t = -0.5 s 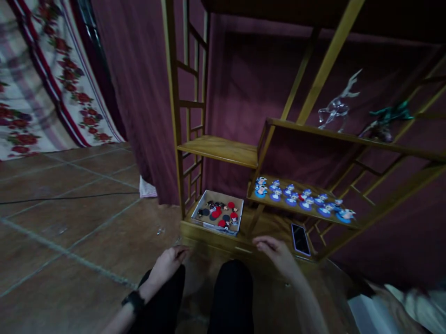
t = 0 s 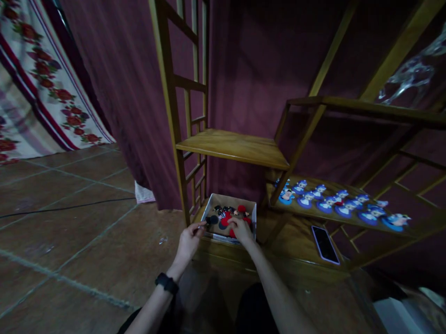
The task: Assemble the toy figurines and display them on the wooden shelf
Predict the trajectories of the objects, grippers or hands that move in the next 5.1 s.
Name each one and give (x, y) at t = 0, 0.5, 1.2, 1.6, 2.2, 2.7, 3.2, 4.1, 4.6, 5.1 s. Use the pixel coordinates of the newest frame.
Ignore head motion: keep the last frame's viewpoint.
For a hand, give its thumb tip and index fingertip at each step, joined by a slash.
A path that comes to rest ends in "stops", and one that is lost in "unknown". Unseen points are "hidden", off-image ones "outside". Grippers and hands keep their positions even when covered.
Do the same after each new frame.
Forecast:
dark round figurine base: (213, 220) (213, 220) (214, 224) (212, 222) (200, 223) (203, 224) (212, 222) (209, 220) (210, 222) (208, 226)
black-haired toy figurine: (241, 233) (241, 233) (241, 233) (241, 233) (241, 233) (240, 227) (221, 213) (214, 217) (213, 220) (209, 224)
left hand: (205, 230)/(206, 224) (200, 216)/(201, 214) (203, 222)/(204, 218) (204, 221)/(204, 217) (200, 223)/(201, 217) (202, 226)/(203, 219) (207, 226)/(209, 217) (207, 218)/(206, 218) (211, 221)/(211, 217) (210, 223)/(209, 224)
right hand: (232, 224)/(226, 223) (215, 219)/(210, 216) (217, 225)/(214, 221) (214, 222)/(213, 219) (245, 214)/(241, 213) (239, 236)/(238, 228) (224, 217)/(223, 209) (214, 219)/(213, 215) (215, 220)/(212, 217) (213, 225)/(209, 222)

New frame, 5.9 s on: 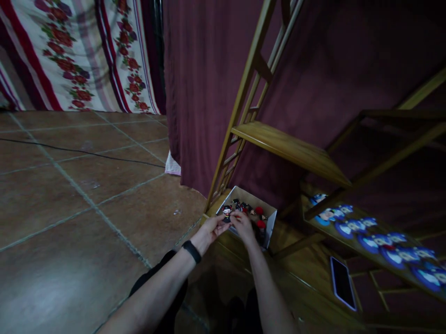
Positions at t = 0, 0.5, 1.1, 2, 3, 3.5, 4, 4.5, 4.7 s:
dark round figurine base: (227, 220) (219, 252) (218, 252) (216, 251) (212, 243) (218, 241) (220, 249) (217, 246) (217, 246)
black-haired toy figurine: (227, 212) (221, 244) (222, 256) (219, 246) (222, 249) (222, 249) (225, 258) (222, 255) (222, 255)
left hand: (226, 216)/(227, 217) (220, 250)/(222, 248) (220, 264)/(221, 260) (217, 248)/(215, 246) (220, 252)/(220, 244) (218, 246)/(215, 245) (218, 251)/(216, 245) stops
right hand: (232, 217)/(231, 215) (222, 250)/(222, 250) (222, 259)/(220, 263) (223, 252)/(222, 244) (221, 259)/(224, 245) (223, 256)/(229, 240) (222, 260)/(224, 248) (220, 256)/(222, 248) (219, 255)/(221, 247)

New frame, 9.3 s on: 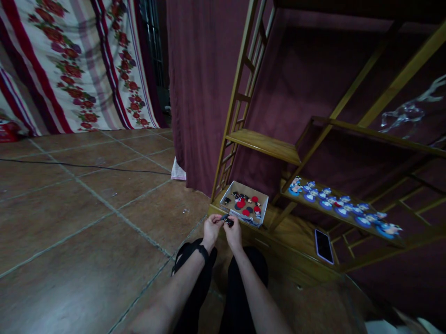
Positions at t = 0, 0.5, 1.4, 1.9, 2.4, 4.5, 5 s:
dark round figurine base: (225, 217) (223, 219) (226, 224) (228, 224) (228, 225) (238, 133) (239, 133)
black-haired toy figurine: (229, 222) (227, 216) (227, 216) (230, 220) (229, 219) (240, 127) (240, 127)
right hand: (227, 224)/(229, 218) (229, 224)/(231, 216) (228, 223)/(228, 217) (226, 226)/(229, 217) (222, 229)/(226, 218) (235, 132)/(241, 125) unknown

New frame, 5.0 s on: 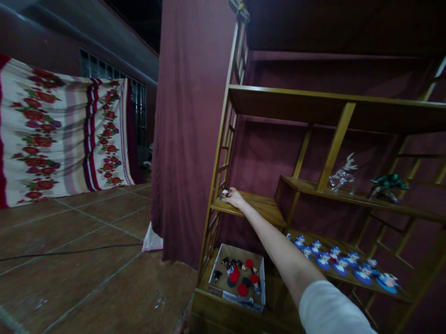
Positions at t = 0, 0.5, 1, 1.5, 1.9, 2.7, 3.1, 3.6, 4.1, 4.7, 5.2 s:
dark round figurine base: (246, 282) (246, 282) (246, 282) (246, 282) (246, 282) hidden hidden (249, 264) (220, 303) (208, 307) (206, 308)

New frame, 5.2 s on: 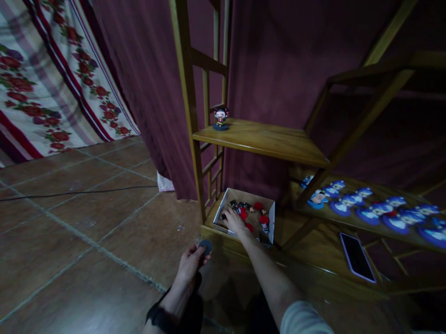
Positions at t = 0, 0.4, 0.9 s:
dark round figurine base: (205, 246) (203, 250) (205, 264)
black-haired toy figurine: (224, 216) (236, 208) (238, 244)
left hand: (206, 247)/(206, 246) (206, 248)/(204, 247) (209, 261)/(211, 251)
right hand: (226, 220)/(223, 215) (238, 210)/(232, 212) (233, 254)/(234, 252)

